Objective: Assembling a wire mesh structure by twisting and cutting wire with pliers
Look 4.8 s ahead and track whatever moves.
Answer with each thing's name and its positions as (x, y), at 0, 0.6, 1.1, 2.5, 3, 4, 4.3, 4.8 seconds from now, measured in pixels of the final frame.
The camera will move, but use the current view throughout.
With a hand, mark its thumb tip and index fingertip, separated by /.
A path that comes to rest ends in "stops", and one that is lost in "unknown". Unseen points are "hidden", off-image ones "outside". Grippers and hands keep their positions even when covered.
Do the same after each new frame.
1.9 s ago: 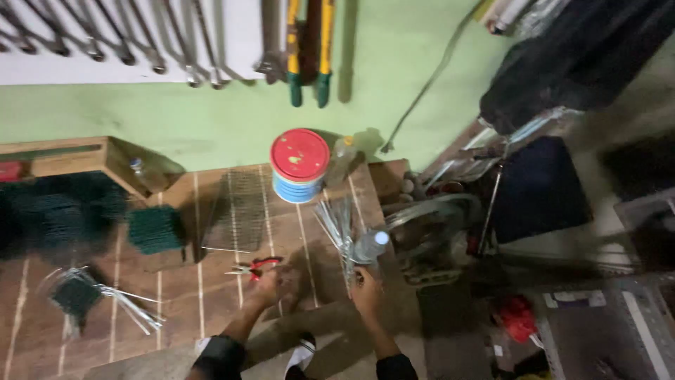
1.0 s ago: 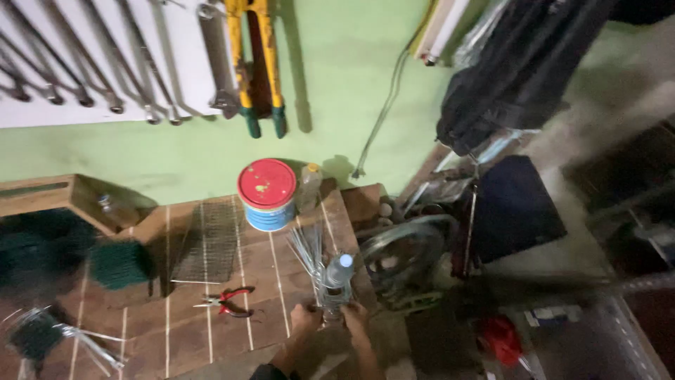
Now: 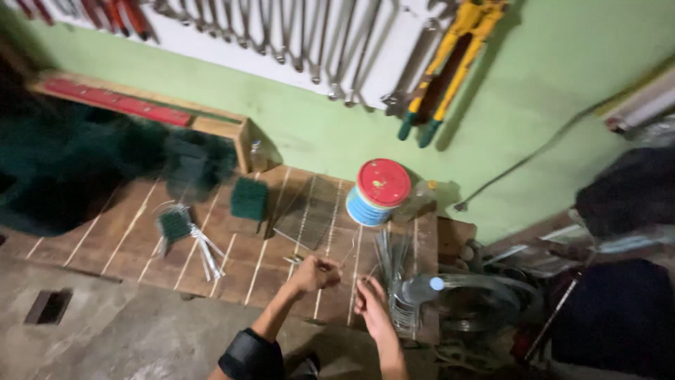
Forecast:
bent U-shaped steel wire: (337, 259) (232, 175) (198, 164) (186, 151) (187, 151) (177, 139) (185, 135) (213, 135)
small green wire mesh square: hidden hidden hidden hidden (247, 188) (239, 173) (234, 163) (244, 157)
left hand: (339, 274)/(341, 270) (229, 191)/(233, 184) (193, 184)/(197, 176) (183, 166)/(188, 161) (185, 166)/(190, 161) (171, 159)/(178, 152) (175, 153)/(185, 147) (198, 153)/(211, 147)
right hand: (360, 283)/(359, 280) (271, 223)/(284, 202) (245, 212)/(272, 182) (242, 186)/(265, 165) (249, 200)/(267, 169) (239, 157)/(255, 133) (243, 156)/(246, 148) (251, 169)/(250, 151)

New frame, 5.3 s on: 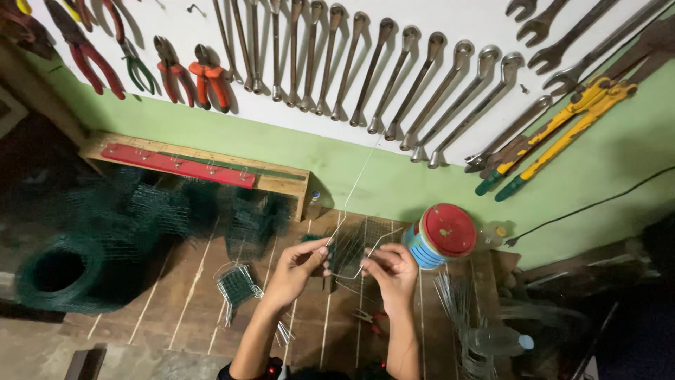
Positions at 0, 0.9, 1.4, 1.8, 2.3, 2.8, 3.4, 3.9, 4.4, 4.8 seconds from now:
bent U-shaped steel wire: (336, 231) (317, 209) (305, 210) (296, 212) (295, 213) (299, 217) (296, 219) (296, 216) (303, 219) (316, 221)
small green wire mesh square: (349, 251) (334, 218) (316, 235) (305, 237) (302, 242) (300, 248) (297, 250) (300, 245) (308, 248) (322, 247)
left hand: (323, 252)/(332, 243) (335, 243)/(286, 206) (319, 248)/(310, 216) (308, 258)/(297, 216) (304, 261)/(290, 217) (298, 269)/(294, 220) (297, 270)/(296, 222) (299, 269)/(291, 220) (311, 273)/(302, 227) (331, 273)/(319, 231)
right hand: (364, 263)/(381, 246) (343, 237)/(365, 224) (351, 232)/(352, 226) (342, 239)/(345, 229) (341, 244)/(336, 237) (337, 253)/(335, 245) (329, 252)/(327, 243) (336, 254)/(354, 233) (341, 252)/(363, 242) (355, 249)/(375, 245)

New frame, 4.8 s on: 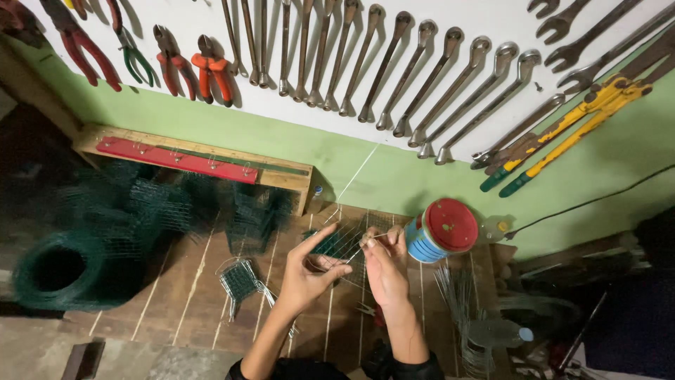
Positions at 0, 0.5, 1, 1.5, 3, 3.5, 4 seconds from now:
bent U-shaped steel wire: (330, 216) (325, 215) (331, 213) (339, 217) (337, 227) stops
small green wire mesh square: (336, 243) (338, 238) (343, 239) (347, 242) (347, 252) stops
red-handled pliers: (376, 315) (376, 315) (380, 310) (393, 287) (403, 282) stops
left hand: (346, 269)/(334, 226) (346, 259)/(330, 222) (347, 258)/(329, 216) (348, 262)/(337, 223) (354, 272)/(340, 234) stops
right hand: (370, 245)/(389, 240) (373, 278)/(381, 261) (371, 324)/(374, 297) (378, 278)/(380, 272) (383, 259)/(376, 256) (383, 261)/(380, 248) (378, 257)/(380, 259)

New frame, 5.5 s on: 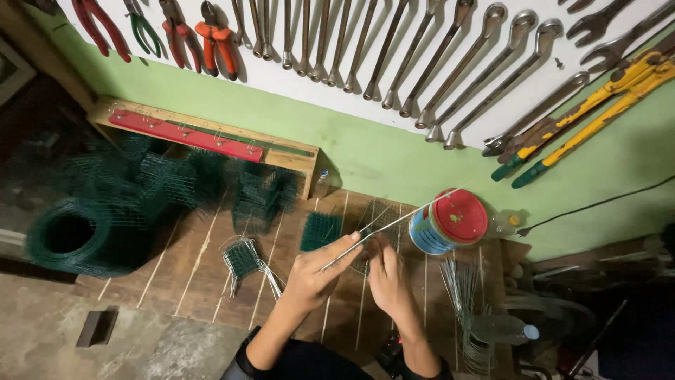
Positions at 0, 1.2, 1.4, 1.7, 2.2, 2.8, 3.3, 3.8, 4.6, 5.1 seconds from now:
bent U-shaped steel wire: (359, 242) (328, 213) (328, 211) (351, 233) (351, 232) (335, 212) (333, 210) (334, 210) (338, 212) (339, 212)
small green wire mesh square: (356, 239) (336, 234) (337, 235) (352, 244) (354, 246) (341, 239) stops
red-handled pliers: (378, 250) (374, 247) (376, 248) (382, 254) (389, 253) (390, 252) (391, 253) (381, 250) stops
left hand: (338, 265)/(358, 244) (338, 252)/(330, 218) (339, 255)/(328, 219) (338, 258)/(344, 238) (344, 258)/(348, 241) (347, 260)/(335, 219) (346, 263)/(333, 216) (345, 262)/(332, 214) (347, 260)/(337, 218) (346, 260)/(338, 218)
right hand: (373, 251)/(371, 237) (368, 242)/(371, 245) (369, 242)/(372, 244) (374, 251)/(373, 260) (377, 240)/(372, 242) (379, 241)/(374, 239) (377, 245)/(369, 239) (379, 245)/(377, 243) stops

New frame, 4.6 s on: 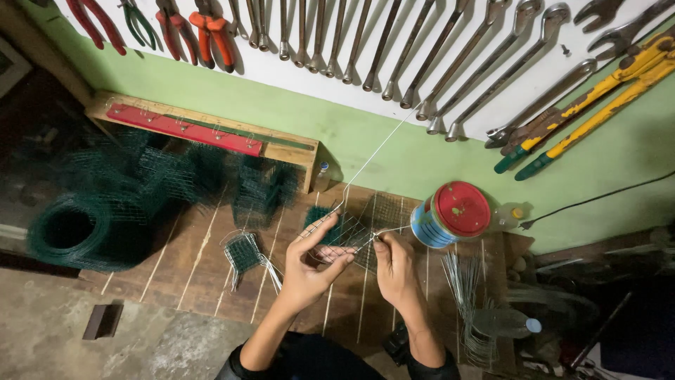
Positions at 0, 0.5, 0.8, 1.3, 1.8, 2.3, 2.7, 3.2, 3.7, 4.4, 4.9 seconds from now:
bent U-shaped steel wire: (337, 208) (339, 208) (341, 209) (334, 205) (322, 212) (299, 205) (307, 210) (311, 210) (301, 226) (291, 228) (288, 226)
small green wire mesh square: (343, 233) (344, 234) (343, 237) (340, 233) (340, 238) (323, 226) (331, 230) (342, 222) (343, 227) (329, 218) (326, 212)
red-handled pliers: (381, 245) (382, 246) (385, 252) (386, 249) (383, 242) (366, 241) (370, 238) (384, 235) (386, 236) (372, 238) (354, 237)
left hand: (347, 256)/(336, 215) (346, 256)/(337, 215) (347, 264)/(338, 213) (344, 261)/(331, 211) (314, 236)/(311, 211) (303, 233)/(299, 208) (308, 235)/(309, 220) (325, 233)/(323, 216) (326, 244)/(324, 222) (319, 241)/(314, 225) (315, 237)/(311, 219)
right hand: (377, 239)/(377, 241) (377, 240)/(378, 241) (376, 245)/(380, 248) (384, 247)/(373, 244) (369, 231)/(365, 240) (363, 227)/(351, 226) (358, 227)/(352, 228) (382, 219)/(369, 223) (372, 220)/(366, 227) (360, 221)/(359, 210) (338, 230)/(343, 210)

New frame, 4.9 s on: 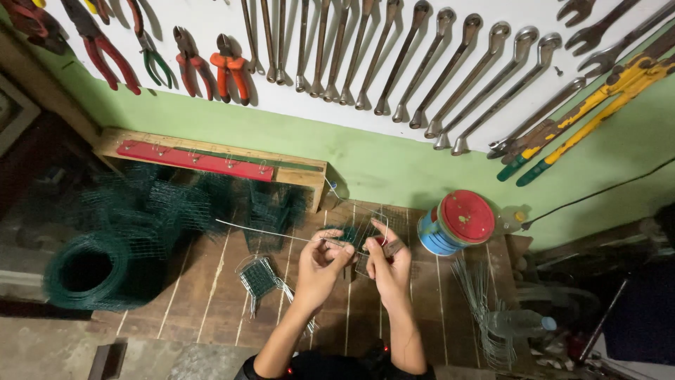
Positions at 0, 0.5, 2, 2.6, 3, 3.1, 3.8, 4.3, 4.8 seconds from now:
small green wire mesh square: (356, 226) (349, 224) (350, 223) (348, 221) (353, 226) (352, 226) (340, 220) stops
red-handled pliers: (385, 247) (388, 248) (387, 251) (385, 253) (399, 242) (399, 243) (389, 250) (386, 268) (373, 266)
left hand: (349, 250)/(342, 233) (340, 243)/(331, 227) (346, 246)/(339, 231) (342, 245)/(327, 227) (347, 249)/(328, 243) (347, 249)/(329, 241) (338, 244)/(317, 239) stops
right hand: (370, 241)/(372, 222) (369, 246)/(378, 222) (365, 249)/(382, 219) (361, 253)/(380, 218) (388, 231)/(382, 228) (392, 231)/(386, 227) (367, 247)/(375, 233) (358, 254)/(365, 244) (354, 249)/(358, 240)

